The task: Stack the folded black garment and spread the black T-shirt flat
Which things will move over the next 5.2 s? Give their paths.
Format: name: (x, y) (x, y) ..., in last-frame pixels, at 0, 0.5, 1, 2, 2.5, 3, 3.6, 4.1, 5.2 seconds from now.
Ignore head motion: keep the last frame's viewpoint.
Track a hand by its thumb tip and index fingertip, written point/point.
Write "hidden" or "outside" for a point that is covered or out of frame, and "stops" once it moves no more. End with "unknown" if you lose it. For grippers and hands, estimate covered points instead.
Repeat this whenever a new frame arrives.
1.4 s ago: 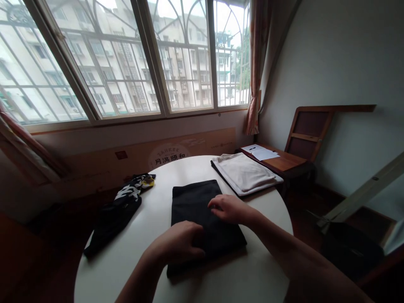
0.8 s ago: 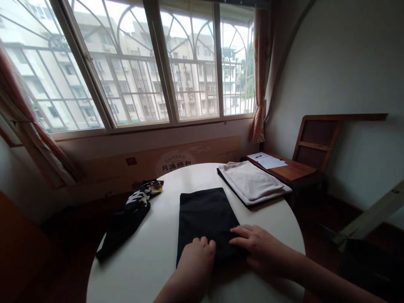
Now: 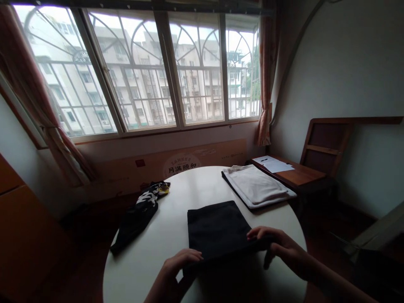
folded black garment: (220, 232) (264, 217) (250, 139) (259, 177) (257, 182) stops
left hand: (195, 270)/(200, 267) (229, 168)/(228, 170) (239, 127)/(239, 127) (247, 199)/(253, 193) (192, 213)/(198, 210) (192, 213)/(196, 213) stops

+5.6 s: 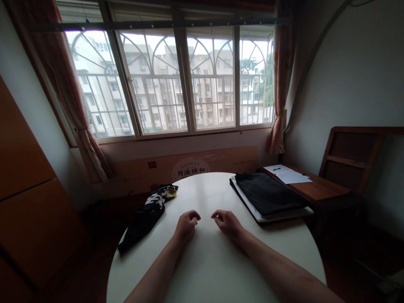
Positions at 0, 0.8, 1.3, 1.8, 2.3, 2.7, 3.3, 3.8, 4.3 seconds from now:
black printed T-shirt: (147, 215) (164, 213) (220, 243) (217, 264) (218, 263) (216, 260) stops
left hand: (194, 219)/(200, 220) (178, 222)/(180, 219) (197, 213)/(198, 213) (197, 216)/(201, 216) (198, 229)/(195, 229) (188, 204)/(187, 206) (193, 204)/(196, 206) (195, 203)/(196, 209) (200, 205)/(204, 206)
right hand: (216, 219)/(211, 219) (216, 219)/(211, 219) (213, 217)/(213, 205) (217, 225)/(212, 230) (217, 223)/(215, 222) (223, 209)/(223, 211) (213, 233)/(207, 217) (215, 220)/(212, 217) (228, 197)/(227, 203)

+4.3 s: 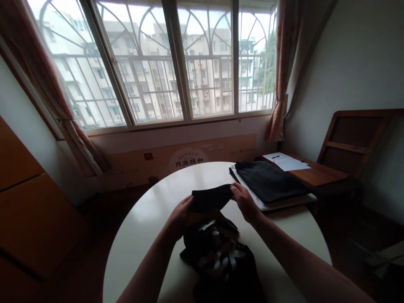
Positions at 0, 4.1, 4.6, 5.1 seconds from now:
black printed T-shirt: (218, 250) (211, 243) (210, 234) (208, 224)
right hand: (229, 187)/(227, 193) (236, 165)/(233, 163) (216, 232)/(210, 214) (201, 231)/(199, 214)

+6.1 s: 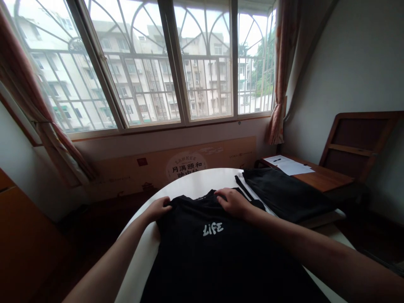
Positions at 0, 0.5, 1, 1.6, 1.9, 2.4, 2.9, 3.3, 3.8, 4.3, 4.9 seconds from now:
black printed T-shirt: (224, 254) (210, 247) (203, 245) (204, 245) (204, 245) (204, 248) (203, 251) stops
left hand: (172, 208)/(169, 207) (158, 202)/(158, 199) unknown
right hand: (218, 200)/(214, 196) (216, 186)/(214, 185) (207, 187)/(208, 179) (214, 198)/(216, 191) stops

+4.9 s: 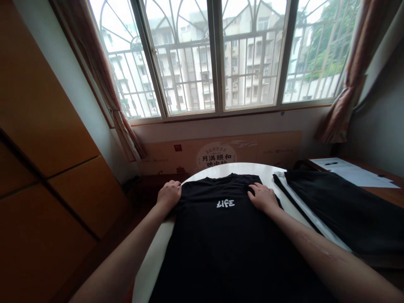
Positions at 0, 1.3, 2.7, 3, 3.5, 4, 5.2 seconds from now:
black printed T-shirt: (230, 238) (230, 231) (227, 240) (227, 240) (225, 248) (226, 256) (230, 276)
left hand: (180, 188)/(180, 187) (195, 191)/(189, 184) (198, 214)/(199, 207) (154, 302)/(164, 275) outside outside outside
right hand: (249, 191)/(250, 186) (236, 188)/(239, 177) (306, 281)/(282, 264) outside outside outside outside

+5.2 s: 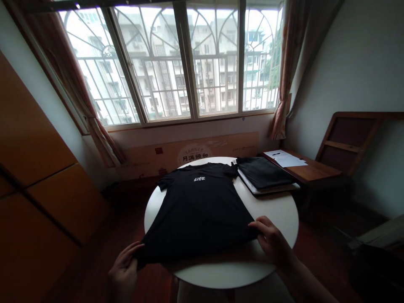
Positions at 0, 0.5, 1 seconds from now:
left hand: (139, 254)/(141, 247) (138, 273)/(140, 271) unknown
right hand: (262, 234)/(248, 227) (264, 245)/(254, 247) (263, 226)/(255, 225)

